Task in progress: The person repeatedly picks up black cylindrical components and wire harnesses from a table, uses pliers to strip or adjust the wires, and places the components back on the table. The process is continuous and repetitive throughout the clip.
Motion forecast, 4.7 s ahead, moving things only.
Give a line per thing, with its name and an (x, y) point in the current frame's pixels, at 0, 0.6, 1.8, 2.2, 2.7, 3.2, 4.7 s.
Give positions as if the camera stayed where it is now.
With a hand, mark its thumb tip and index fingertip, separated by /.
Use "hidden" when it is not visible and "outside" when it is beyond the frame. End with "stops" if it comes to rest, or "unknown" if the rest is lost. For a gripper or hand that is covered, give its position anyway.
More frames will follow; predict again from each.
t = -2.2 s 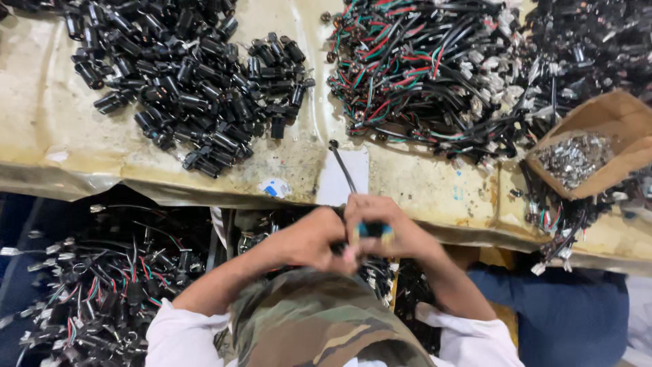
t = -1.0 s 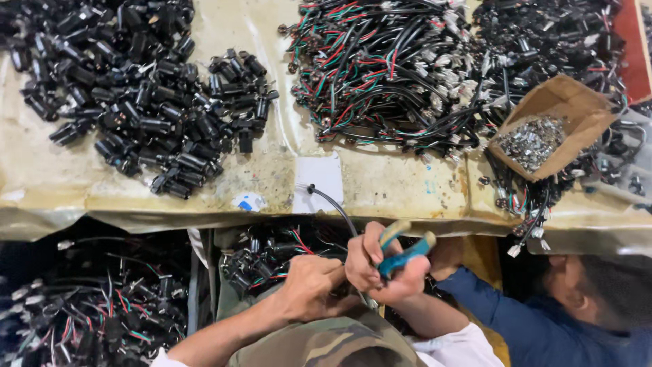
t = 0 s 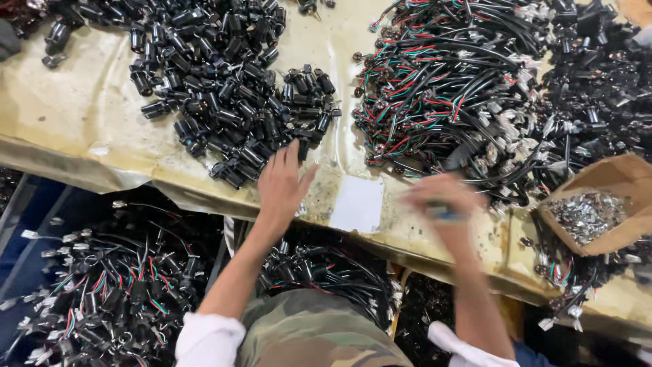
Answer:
blue-handled pliers: (441, 211) (352, 207) (460, 288) (476, 266) (453, 164) (460, 161) (402, 246)
black cylindrical switch: hidden (336, 159) (374, 303) (355, 302) hidden hidden hidden
black wire harness: hidden (361, 155) (397, 240) (396, 273) hidden hidden hidden
black wire harness: hidden hidden hidden hidden hidden (419, 174) (404, 197)
left hand: (312, 172)/(297, 150) (347, 170)/(332, 148) (384, 310)/(377, 295) (364, 323)/(369, 309) (335, 245)/(332, 233) (334, 235)/(324, 231) (334, 229)/(343, 237)
right hand: (422, 197)/(424, 193) (352, 217)/(356, 201) (486, 309)/(435, 297) (479, 273)/(450, 277) (441, 163)/(456, 160) (450, 159)/(461, 156) (375, 242)/(380, 236)

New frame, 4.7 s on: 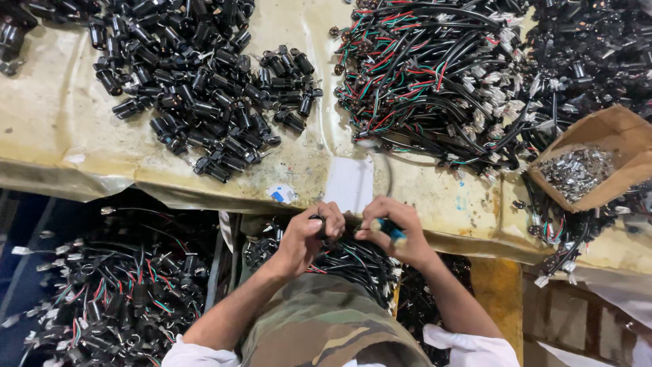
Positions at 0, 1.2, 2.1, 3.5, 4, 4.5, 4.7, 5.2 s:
blue-handled pliers: (390, 229) (371, 217) (443, 144) (399, 145) (374, 146) (420, 146) (423, 162) (429, 187)
black cylindrical switch: (319, 225) (336, 232) (311, 269) hidden hidden hidden hidden hidden
black wire harness: (388, 178) (365, 173) (357, 285) hidden hidden hidden hidden hidden
pile of wire harnesses: (433, 82) (433, 82) (433, 82) (456, 91) (437, 106) (429, 95) (426, 92) (436, 89)
left hand: (318, 219)/(329, 226) (350, 245)/(347, 234) (325, 284)/(339, 274) unknown
right hand: (364, 227)/(367, 221) (343, 228)/(350, 219) (417, 148)/(432, 146) (404, 160)/(415, 137) (371, 154)/(387, 126) (415, 146)/(437, 137) (410, 165)/(432, 155) (424, 185)/(437, 178)

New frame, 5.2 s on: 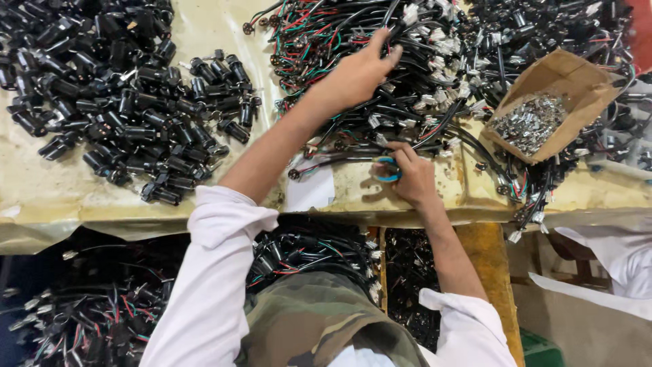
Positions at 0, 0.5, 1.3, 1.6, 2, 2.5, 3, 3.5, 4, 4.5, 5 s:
blue-handled pliers: (385, 169) (370, 181) (340, 176) (306, 166) (301, 161) (343, 188) (313, 203) (336, 238) (397, 235) (301, 178) (301, 193)
black cylindrical switch: hidden hidden hidden hidden hidden (247, 161) (277, 213) (315, 260) (340, 283) hidden hidden
black wire harness: hidden hidden hidden hidden hidden (360, 117) (342, 156) (299, 196) (340, 214) (322, 288) hidden
black cylindrical switch: hidden hidden hidden hidden hidden hidden hidden hidden hidden (229, 175) (232, 162)
black wire harness: hidden hidden hidden hidden hidden hidden (318, 174) (318, 174) (318, 174) (351, 169) (357, 165)
pile of wire harnesses: (367, 71) (357, 75) (340, 75) stops
small cluster of black cylindrical switches: (222, 92) (222, 92) (226, 119) (217, 140) (205, 138) (158, 153) stops
left hand: (387, 75)/(401, 49) (388, 105)/(388, 105) (261, 107)/(246, 80) (258, 134)/(253, 109) (257, 172)/(238, 160) (262, 174)/(246, 153) (293, 223)/(293, 206) (322, 269)/(318, 251) (355, 289)/(340, 276) (291, 297)/(301, 276) (233, 173)/(233, 154)
right hand: (380, 168)/(391, 158) (371, 175)/(372, 162) (331, 163)/(332, 154) (313, 176)/(307, 155) (313, 168)/(306, 152) (323, 197)/(329, 180) (311, 209)/(315, 190) (310, 250)/(315, 235) (406, 244)/(380, 261) (303, 185)/(297, 174) (318, 191)/(308, 181)

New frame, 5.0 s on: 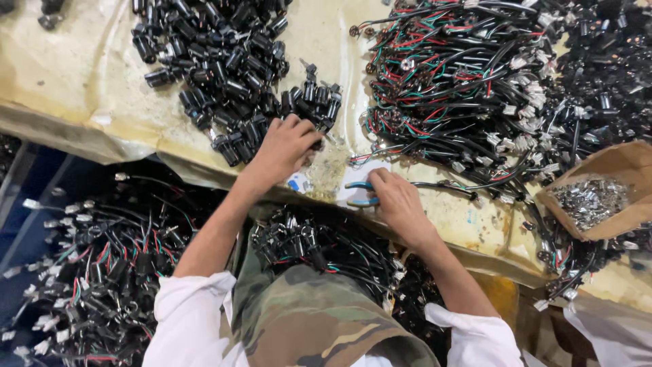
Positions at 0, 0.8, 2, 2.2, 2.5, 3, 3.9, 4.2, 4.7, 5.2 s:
blue-handled pliers: (362, 193) (373, 193) (384, 227) (460, 264) (435, 249) (356, 194) (425, 206) (400, 237) (480, 261) (417, 223)
black cylindrical switch: (315, 144) (347, 203) (347, 233) (372, 281) (370, 276) hidden hidden hidden hidden hidden
black wire harness: (428, 185) (431, 192) (363, 179) (379, 209) (381, 206) hidden hidden hidden hidden hidden
black cylindrical switch: hidden hidden hidden hidden hidden hidden (351, 175) (362, 241) (371, 264) (331, 179)
black wire harness: hidden hidden hidden hidden hidden (409, 162) (431, 162) (387, 184) (380, 207) (366, 169)
left hand: (310, 155)/(318, 137) (345, 209)/(354, 211) (362, 251)/(356, 238) (376, 289)/(369, 273) (376, 295)/(377, 278) (333, 210)/(337, 197) (356, 175)/(365, 159) (367, 261)/(375, 249) (380, 275)/(373, 261) (354, 186)/(345, 178)
right hand: (378, 197)/(373, 184) (375, 209)/(384, 186) (360, 236)/(374, 223) (474, 268)/(430, 275) (445, 260)/(418, 269) (366, 198)/(360, 179) (392, 206)/(407, 197) (390, 251)/(388, 235) (471, 264)/(438, 259) (405, 214)/(413, 210)

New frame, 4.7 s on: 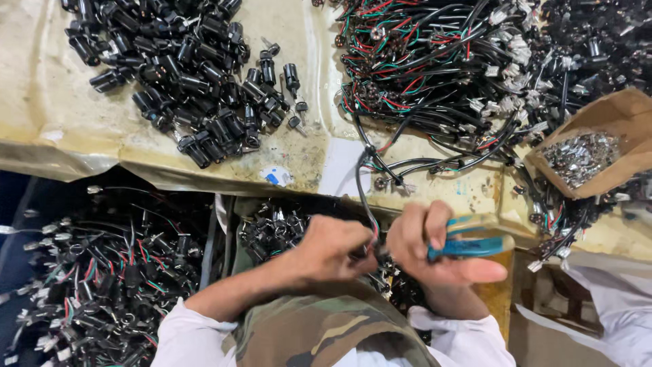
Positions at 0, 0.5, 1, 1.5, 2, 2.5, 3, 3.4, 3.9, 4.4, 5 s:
blue-handled pliers: (467, 241) (404, 203) (398, 158) (458, 106) (387, 189) (356, 186) (383, 221) (394, 236) (384, 230) (459, 246) (470, 228)
black cylindrical switch: (359, 251) (308, 167) hidden hidden hidden hidden hidden hidden hidden hidden hidden
black wire harness: (362, 192) (344, 153) hidden hidden hidden hidden hidden hidden hidden hidden hidden
black cylindrical switch: hidden hidden hidden hidden (313, 96) (330, 167) (344, 229) (348, 234) (349, 233) (360, 251) (311, 267)
black wire harness: hidden hidden hidden hidden (421, 147) (404, 148) (363, 166) (373, 175) (383, 170) (389, 196) (370, 296)
left hand: (368, 261)/(360, 248) (333, 172)/(323, 164) (307, 279)/(328, 268) (314, 142)/(314, 139) (318, 112)/(315, 91) (344, 178)/(335, 154) (353, 243)/(353, 228) (362, 243)/(357, 222) (354, 253)/(356, 233) (371, 260)/(359, 247) (329, 285)/(340, 270)
right hand: (458, 245)/(425, 241) (391, 195)/(398, 190) (400, 163)/(393, 150) (425, 96)/(427, 95) (376, 177)/(385, 173) (352, 195)/(359, 180) (372, 233)/(368, 220) (360, 230)/(373, 217) (374, 237)/(369, 223) (441, 255)/(419, 240) (413, 220)/(420, 213)

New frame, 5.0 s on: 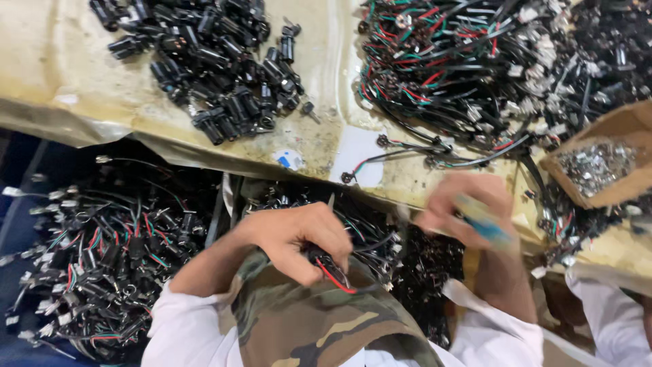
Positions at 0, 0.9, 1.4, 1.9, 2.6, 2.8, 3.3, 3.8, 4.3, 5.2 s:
blue-handled pliers: (481, 220) (378, 171) (369, 161) (393, 212) (433, 225) (438, 208) (395, 138) (372, 161) (375, 175) (442, 225)
black cylindrical switch: hidden (299, 72) (346, 179) (352, 210) (362, 255) (362, 254) (318, 250) hidden hidden hidden
black wire harness: (397, 153) (420, 130) (420, 126) (397, 147) (353, 187) (352, 191) (343, 270) hidden hidden hidden
black cylindrical switch: hidden hidden hidden hidden (279, 99) (279, 99) (279, 99) (278, 91) (337, 150) (371, 249)
black wire harness: hidden hidden hidden (425, 147) (425, 147) (425, 147) (448, 159) (433, 159) (432, 151) (379, 179)
left hand: (334, 273)/(345, 259) (304, 98)/(299, 74) (358, 200)/(358, 175) (362, 231)/(368, 212) (376, 266)/(368, 252) (374, 259)/(366, 245) (316, 267)/(331, 255) (271, 99)/(282, 80) (356, 162)/(340, 144) (371, 260)/(364, 247)
right hand: (421, 211)/(430, 203) (379, 181)/(384, 163) (370, 172)/(373, 154) (378, 211)/(379, 199) (453, 226)/(413, 232) (447, 204)/(417, 222) (378, 150)/(392, 144) (361, 170)/(374, 160) (372, 176)/(380, 167) (457, 243)/(416, 243)

